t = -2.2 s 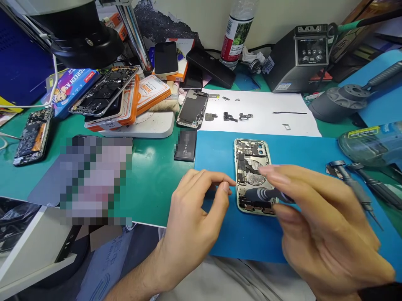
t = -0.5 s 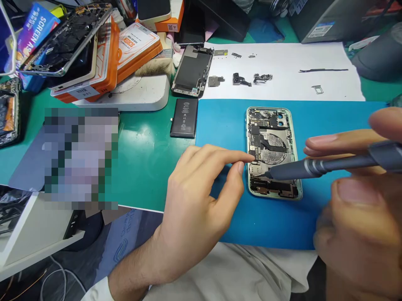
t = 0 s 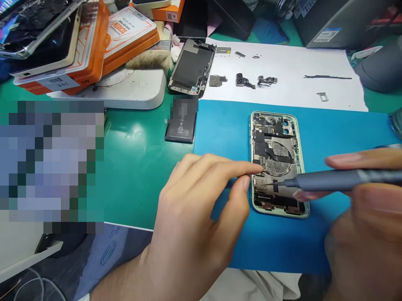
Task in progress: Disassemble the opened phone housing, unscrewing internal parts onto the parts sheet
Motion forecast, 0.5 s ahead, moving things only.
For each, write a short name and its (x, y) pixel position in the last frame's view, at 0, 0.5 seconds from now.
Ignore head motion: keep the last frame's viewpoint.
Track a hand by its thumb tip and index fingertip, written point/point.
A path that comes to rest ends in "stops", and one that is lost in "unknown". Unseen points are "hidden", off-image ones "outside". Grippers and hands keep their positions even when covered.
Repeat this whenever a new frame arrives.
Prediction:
left hand: (240, 175)/(263, 173) (290, 212)/(302, 199)

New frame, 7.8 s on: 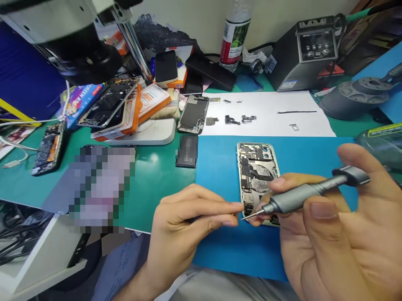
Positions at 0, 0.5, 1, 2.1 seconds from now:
gray precision screwdriver: (305, 195) (303, 193) (300, 192) (290, 193)
right hand: (302, 185)/(344, 146) (295, 186)/(342, 149) (293, 186)/(339, 150) (291, 184)/(321, 150)

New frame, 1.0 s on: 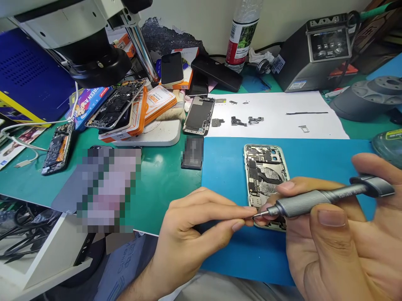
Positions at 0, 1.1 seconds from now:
gray precision screwdriver: (317, 200) (305, 200)
left hand: (245, 221)/(262, 210) (251, 228)/(262, 216)
right hand: (310, 193)/(360, 155) (307, 191)/(340, 155)

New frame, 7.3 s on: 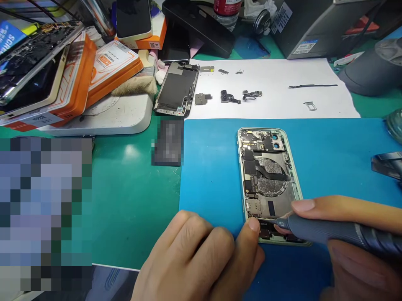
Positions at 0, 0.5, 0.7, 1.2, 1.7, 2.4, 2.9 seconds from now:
left hand: (251, 246)/(256, 226) (248, 237)/(256, 224) (245, 239)/(258, 227) (287, 265)/(329, 271) (283, 269)/(329, 292) unknown

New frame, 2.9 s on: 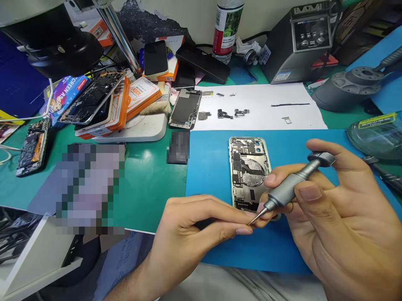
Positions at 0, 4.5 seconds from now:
left hand: (252, 227)/(265, 225) (260, 249)/(256, 248)
right hand: (295, 177)/(309, 143) (259, 189)/(305, 148)

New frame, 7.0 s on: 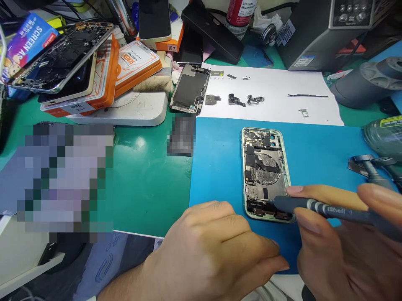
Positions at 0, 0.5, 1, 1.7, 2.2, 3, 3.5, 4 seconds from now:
gray precision screwdriver: hidden hidden (319, 202) (307, 209) (310, 211) outside (373, 210) (374, 210)

